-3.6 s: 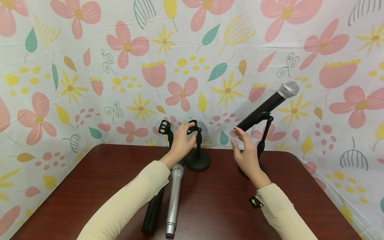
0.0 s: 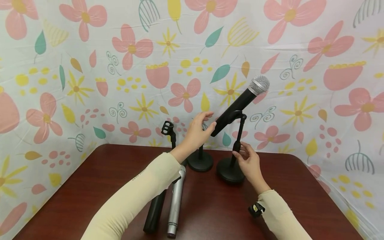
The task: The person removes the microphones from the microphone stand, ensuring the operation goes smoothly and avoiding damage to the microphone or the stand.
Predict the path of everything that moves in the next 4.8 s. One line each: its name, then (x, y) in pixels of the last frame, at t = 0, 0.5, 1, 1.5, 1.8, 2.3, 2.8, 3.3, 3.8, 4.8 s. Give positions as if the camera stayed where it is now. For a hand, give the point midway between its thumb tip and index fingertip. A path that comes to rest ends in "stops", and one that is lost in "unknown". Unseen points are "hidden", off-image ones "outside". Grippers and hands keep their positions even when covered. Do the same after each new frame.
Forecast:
black microphone with silver mesh head: (239, 105) (223, 107) (215, 108) (211, 110) (210, 110) (209, 106) (199, 99) (198, 143) (197, 170) (197, 193)
black telescoping microphone stand with round base: (236, 147) (226, 150) (222, 151) (220, 151) (221, 151) (222, 149) (230, 149) (233, 147) (231, 147) (230, 149)
left hand: (221, 118) (221, 109) (224, 109) (222, 109) (220, 109) (220, 104) (210, 96) (207, 133) (207, 158) (203, 170)
right hand: (242, 147) (231, 150) (226, 151) (225, 151) (226, 151) (228, 150) (234, 148) stops

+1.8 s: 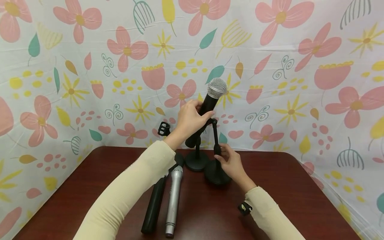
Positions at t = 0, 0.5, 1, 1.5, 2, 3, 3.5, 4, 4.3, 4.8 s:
black microphone with silver mesh head: (205, 110) (204, 106) (195, 99) (194, 142) (194, 169) (194, 192) (194, 198) stops
black telescoping microphone stand with round base: (217, 150) (218, 149) (226, 148) (228, 147) (227, 147) (226, 148) (225, 149) (225, 149) (225, 148) (227, 143)
left hand: (216, 109) (215, 104) (205, 97) (203, 133) (203, 158) (200, 169) (200, 175) (200, 178) (199, 176) (199, 172)
right hand: (222, 150) (224, 149) (230, 147) (233, 146) (232, 146) (231, 147) (231, 149) (230, 149) (230, 147) (232, 143)

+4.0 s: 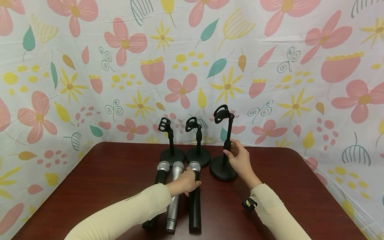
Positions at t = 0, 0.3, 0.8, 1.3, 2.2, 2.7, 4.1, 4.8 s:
black telescoping microphone stand with round base: (227, 145) (227, 144) (228, 140) stops
left hand: (201, 174) (200, 173) (200, 169) (202, 161) (219, 121) (232, 104) (236, 115) (235, 120)
right hand: (232, 146) (232, 144) (234, 139) stops

